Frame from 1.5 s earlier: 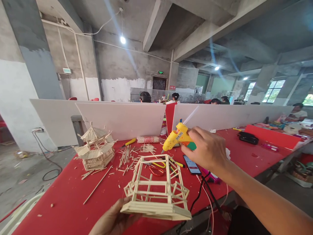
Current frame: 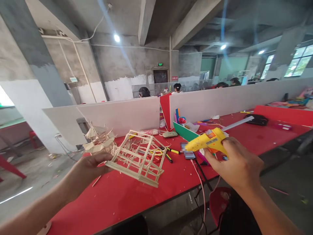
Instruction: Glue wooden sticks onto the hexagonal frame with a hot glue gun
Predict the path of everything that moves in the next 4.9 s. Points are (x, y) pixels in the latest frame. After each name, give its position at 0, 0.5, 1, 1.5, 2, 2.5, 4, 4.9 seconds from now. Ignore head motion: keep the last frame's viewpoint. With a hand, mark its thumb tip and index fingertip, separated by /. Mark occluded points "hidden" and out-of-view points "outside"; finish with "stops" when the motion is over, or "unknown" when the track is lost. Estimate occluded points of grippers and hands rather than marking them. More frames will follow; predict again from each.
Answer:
hexagonal wooden stick frame: (137, 159) (129, 176) (129, 172) (129, 172) (129, 173) (130, 173) (130, 173) (132, 180)
yellow hot glue gun: (209, 142) (196, 149) (173, 155) (168, 157) (167, 159) (168, 159) (170, 160) (176, 154)
left hand: (116, 167)/(116, 160) (118, 149)/(112, 157) (124, 141)/(122, 147) (127, 143)/(124, 147) (127, 144)/(125, 148) (127, 144)/(126, 148) (127, 144)/(126, 148) (120, 152)/(114, 157)
right hand: (208, 147)/(219, 146) (200, 154)/(208, 150) (179, 158)/(182, 154) (179, 159)/(175, 153) (178, 159)/(173, 155) (179, 159)/(174, 155) (182, 160)/(178, 158) (188, 154)/(185, 153)

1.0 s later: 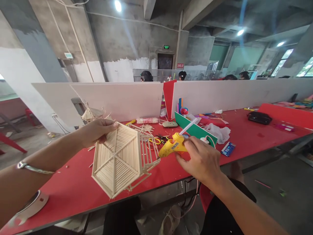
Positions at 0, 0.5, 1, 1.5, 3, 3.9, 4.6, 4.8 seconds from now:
hexagonal wooden stick frame: (125, 159) (124, 159) (124, 160) (125, 160) (126, 159) (128, 166) (125, 166) (125, 166)
yellow hot glue gun: (174, 146) (167, 147) (166, 149) (167, 149) (169, 150) (176, 144) (169, 145) (169, 145)
left hand: (121, 126)/(118, 132) (123, 129)/(120, 133) (124, 130)/(121, 133) (124, 130)/(122, 134) (124, 130)/(122, 134) (116, 138)/(109, 142) (115, 137)/(114, 141) (115, 137)/(115, 140)
right hand: (179, 149)/(183, 145) (178, 149)/(175, 144) (178, 150)/(173, 145) (179, 150)/(174, 146) (182, 151)/(178, 148) (190, 146)/(186, 144) (182, 145)/(177, 142) (182, 145)/(177, 141)

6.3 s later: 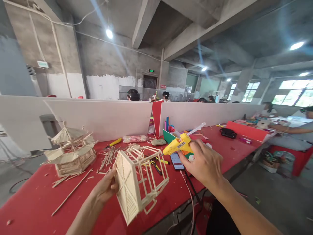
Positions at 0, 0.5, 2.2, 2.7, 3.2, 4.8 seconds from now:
yellow hot glue gun: (179, 145) (161, 140) (154, 143) (154, 143) (151, 146) (147, 146)
left hand: (119, 169)/(119, 169) (125, 171)/(125, 171) (121, 174)/(121, 174) stops
right hand: (182, 150)/(189, 148) (162, 145)/(169, 141) (162, 143)/(161, 139) (162, 143)/(160, 139) (160, 146)/(159, 144) (156, 145)/(154, 142)

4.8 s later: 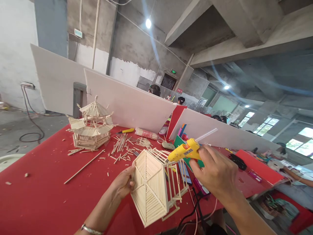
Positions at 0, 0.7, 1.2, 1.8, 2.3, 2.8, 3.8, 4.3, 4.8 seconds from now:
hexagonal wooden stick frame: (157, 185) (157, 186) (156, 185) (173, 198) (170, 202) (166, 207) (173, 215) (177, 221) (173, 222)
yellow hot glue gun: (186, 151) (191, 151) (226, 165) (268, 189) (257, 186) (240, 177) (231, 167) (229, 167) (236, 172)
left hand: (136, 166)/(138, 167) (138, 164)/(138, 165) (138, 155)/(141, 158) (157, 164)/(157, 166) (153, 168)/(156, 170) (151, 168)/(149, 171) unknown
right hand: (198, 154)/(197, 150) (204, 155)/(203, 152) (244, 176)/(243, 173) (290, 204)/(288, 198) (279, 200)/(276, 194) (261, 190)/(258, 188) (247, 180)/(248, 172) (243, 180)/(245, 174) (249, 184)/(252, 181)

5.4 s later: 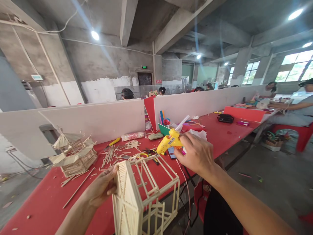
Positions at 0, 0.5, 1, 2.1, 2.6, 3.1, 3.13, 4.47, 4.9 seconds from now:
hexagonal wooden stick frame: (144, 198) (140, 197) (139, 197) (140, 198) (140, 198) (140, 198) (140, 198) hidden (120, 177)
yellow hot glue gun: (170, 141) (166, 145) (164, 147) (165, 149) (169, 148) (169, 148) (169, 148) (179, 156) (158, 147)
right hand: (179, 144)/(180, 142) (178, 146)/(174, 141) (175, 146)/(173, 144) (175, 147)/(172, 144) (179, 148)/(177, 144) (179, 149)/(177, 145) (179, 150)/(176, 145) (173, 165)/(181, 165) (159, 153)/(165, 150)

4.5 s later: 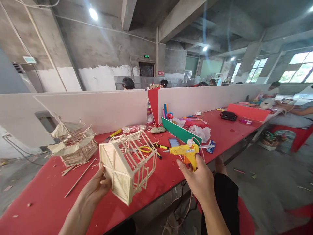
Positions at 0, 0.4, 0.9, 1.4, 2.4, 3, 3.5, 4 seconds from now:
hexagonal wooden stick frame: hidden (122, 170) (112, 179) (115, 178) stops
yellow hot glue gun: (187, 151) (166, 142) (159, 137) stops
right hand: (180, 161)/(189, 161) (167, 148)/(173, 145) (164, 143)/(168, 140) (168, 142)/(170, 138) (167, 143)/(166, 138) (169, 141)/(167, 139) (169, 142)/(167, 140) (171, 142)/(169, 141)

